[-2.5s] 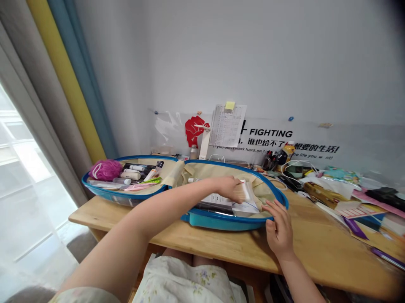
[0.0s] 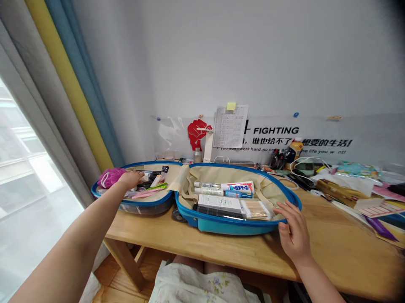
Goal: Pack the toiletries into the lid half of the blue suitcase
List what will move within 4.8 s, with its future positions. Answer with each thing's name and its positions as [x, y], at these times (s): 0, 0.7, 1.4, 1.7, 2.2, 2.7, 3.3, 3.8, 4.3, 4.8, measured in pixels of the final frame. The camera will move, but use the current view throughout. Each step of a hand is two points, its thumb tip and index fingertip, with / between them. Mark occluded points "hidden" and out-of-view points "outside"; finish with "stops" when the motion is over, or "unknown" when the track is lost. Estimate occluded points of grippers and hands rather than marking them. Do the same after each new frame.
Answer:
small cream-white bottle: [142, 178] [215, 180] [210, 189] [211, 189] [209, 192] [209, 192] [209, 192] [209, 192] hidden hidden
white tube with dark label: [141, 175] [141, 175] [141, 175] [141, 175] [141, 175] [141, 175] [140, 176] [196, 165] [210, 187] [211, 189]
left hand: [140, 181]/[143, 178] [215, 186]/[217, 177] [214, 192]/[212, 190] [213, 192]/[212, 189] [171, 159]/[173, 158] [140, 182]/[140, 177] [142, 182]/[140, 177] [191, 168]/[194, 160] [208, 187]/[207, 183] [209, 188]/[207, 185]

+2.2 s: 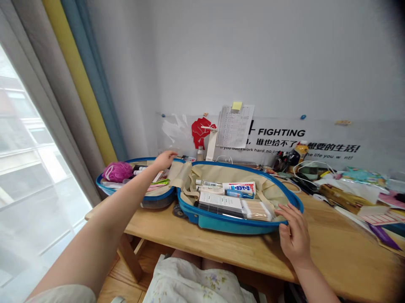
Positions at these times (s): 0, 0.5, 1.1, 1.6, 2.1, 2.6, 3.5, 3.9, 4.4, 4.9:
white tube with dark label: [145, 170] [145, 170] [143, 171] [200, 163] [213, 185] stops
small white bottle: [143, 172] [143, 172] [143, 172] [143, 172] [143, 172] [143, 172] [145, 169] [146, 168] [183, 155] [208, 179]
left hand: [174, 155]/[177, 155] [143, 177]/[143, 172] [144, 177]/[143, 172] [194, 166]/[197, 158] [210, 186]/[209, 181] [211, 186]/[209, 183] [152, 169]/[150, 165] [150, 173]/[149, 169] [182, 158]/[185, 151] [209, 182]/[209, 178]

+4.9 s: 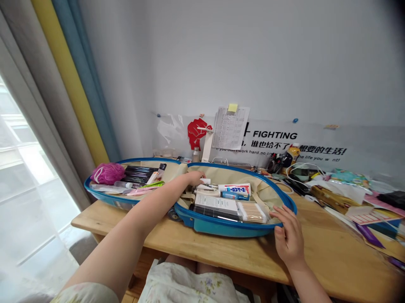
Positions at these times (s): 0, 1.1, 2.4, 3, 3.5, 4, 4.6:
pink round puff in clear wrapper: [138, 192] hidden [182, 178] [207, 207] [211, 211] [205, 208] [205, 208]
left hand: [205, 183]/[205, 179] [188, 165]/[196, 162] [181, 168]/[180, 164] [208, 202]/[214, 192] [210, 215]/[222, 210] [164, 175]/[166, 175] [150, 190]/[147, 188]

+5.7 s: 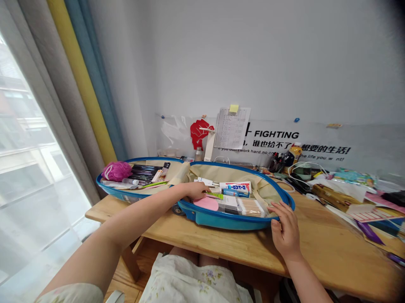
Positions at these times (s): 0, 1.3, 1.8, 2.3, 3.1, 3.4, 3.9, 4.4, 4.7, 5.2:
green and pink carded cosmetic pencil: [154, 184] [157, 180] [159, 173] [203, 182] [212, 199] [206, 196] stops
green and pink carded cosmetic pencil: hidden hidden hidden hidden hidden hidden [158, 180] [161, 171] [196, 180] [213, 202]
left hand: [205, 195]/[211, 193] [158, 184]/[158, 180] [160, 178]/[156, 178] [201, 185]/[206, 183] [204, 200]/[209, 197] [188, 168]/[192, 169] [158, 188]/[157, 184] [161, 171]/[161, 173] [194, 180]/[199, 177] [206, 205]/[213, 198]

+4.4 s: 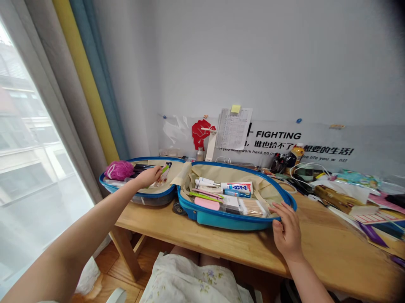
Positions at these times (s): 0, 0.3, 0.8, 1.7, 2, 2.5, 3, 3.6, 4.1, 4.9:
green and pink carded cosmetic pencil: [163, 171] [198, 180] [214, 202] [211, 200] stops
small white and beige tube: [157, 178] [157, 178] [157, 178] [158, 177] [158, 177] [182, 162] [208, 175] stops
left hand: [163, 171]/[162, 173] [195, 180]/[201, 177] [207, 205]/[215, 198] [175, 168]/[172, 165] [162, 182]/[160, 178] [180, 167]/[179, 162] [207, 177]/[207, 174] [209, 177]/[209, 174] [170, 168]/[168, 167] [169, 184]/[166, 183]

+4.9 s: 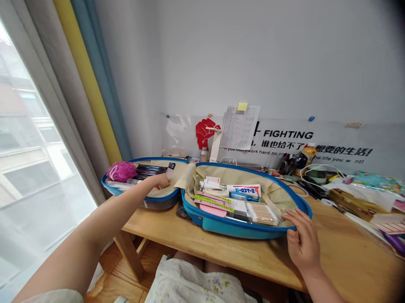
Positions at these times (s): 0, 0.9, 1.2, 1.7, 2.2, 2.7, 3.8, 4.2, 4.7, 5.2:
small pinkish cosmetic stick: [162, 183] [234, 187] [232, 192] [231, 189] [230, 187] [228, 185] hidden hidden [229, 182] [235, 189]
left hand: [173, 185]/[169, 184] [236, 189]/[232, 186] [233, 194]/[230, 191] [235, 197]/[233, 193] [235, 198]/[232, 195] [233, 184]/[230, 180] [234, 196]/[232, 192] [233, 197]/[231, 193] [232, 182]/[229, 178] [236, 191]/[235, 188]

